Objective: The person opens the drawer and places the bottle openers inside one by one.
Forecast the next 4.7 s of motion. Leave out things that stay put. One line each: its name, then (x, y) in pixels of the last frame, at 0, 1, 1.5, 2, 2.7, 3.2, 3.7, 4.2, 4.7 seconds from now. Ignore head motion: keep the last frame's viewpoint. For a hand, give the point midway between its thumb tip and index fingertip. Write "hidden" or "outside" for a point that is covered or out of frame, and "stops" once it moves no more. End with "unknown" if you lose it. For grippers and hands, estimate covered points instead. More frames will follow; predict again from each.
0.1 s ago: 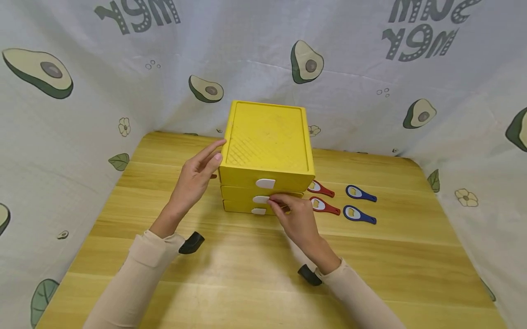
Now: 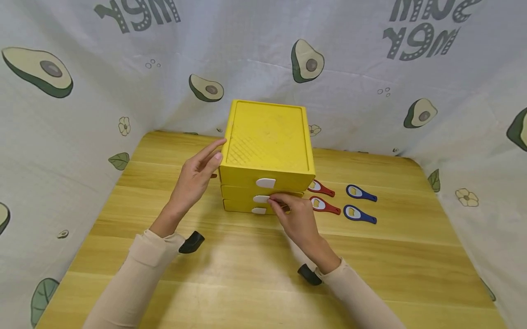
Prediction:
yellow middle drawer: (259, 196) (260, 201) (260, 206) (260, 210) (260, 217) stops
right hand: (277, 202) (277, 213) (276, 225) (276, 236) (276, 253) (276, 257) (288, 255) (306, 247) (324, 223)

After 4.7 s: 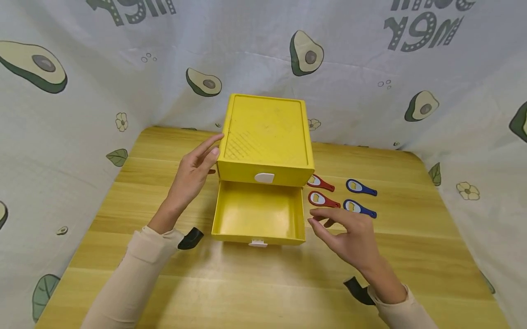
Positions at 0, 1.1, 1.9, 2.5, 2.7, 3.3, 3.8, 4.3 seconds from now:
red bottle opener: (323, 200) (323, 200) (319, 200) (322, 202) (322, 202) (320, 209) (309, 214) (278, 214)
right hand: (323, 219) (326, 202) (320, 203) (322, 204) (323, 205) (323, 212) (311, 218) (279, 222)

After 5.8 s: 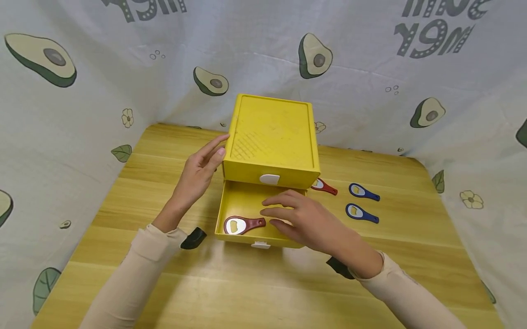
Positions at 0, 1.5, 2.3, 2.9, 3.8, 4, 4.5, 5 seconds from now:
blue bottle opener: hidden (354, 214) (359, 212) (359, 214) (360, 214) (357, 213) (344, 211) (332, 210)
right hand: (276, 223) (339, 211) (359, 211) (360, 213) (360, 213) (357, 212) (344, 212) (331, 212)

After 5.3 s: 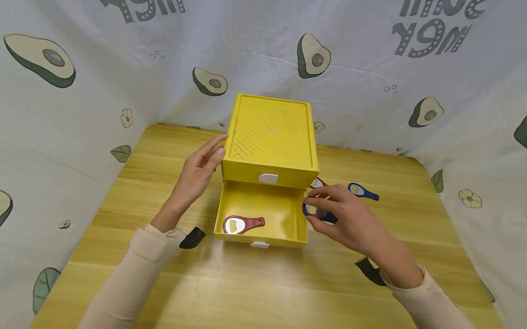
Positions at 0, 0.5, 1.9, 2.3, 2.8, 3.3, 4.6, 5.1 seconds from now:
yellow middle drawer: (261, 214) (261, 214) (261, 214) (261, 214) (261, 214) (262, 211) (262, 194) (261, 192)
blue bottle opener: (319, 212) (296, 210) (274, 209) (274, 209) (274, 209) (274, 209) hidden hidden
right hand: (317, 214) (292, 213) (291, 241) (285, 260) (277, 252) (277, 243) (280, 201) (280, 197)

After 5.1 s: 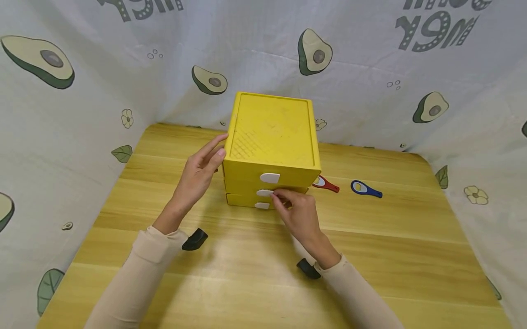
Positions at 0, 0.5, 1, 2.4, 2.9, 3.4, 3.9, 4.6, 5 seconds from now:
yellow bottom drawer: (259, 203) (259, 203) (260, 203) (260, 210) (260, 214) (260, 221) (260, 228) stops
right hand: (281, 197) (282, 206) (279, 207) (275, 223) (274, 235) (275, 248) (274, 265) (277, 268) (295, 258)

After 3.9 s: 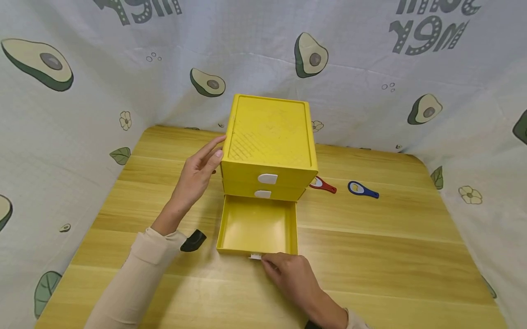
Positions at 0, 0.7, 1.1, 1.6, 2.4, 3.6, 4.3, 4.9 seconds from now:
red bottle opener: (322, 185) (322, 185) (322, 185) (322, 185) (322, 185) (321, 184) (323, 189) (319, 205)
right hand: (272, 265) (275, 268) (293, 258) (325, 230) (336, 192) (327, 187) (330, 192) (327, 209)

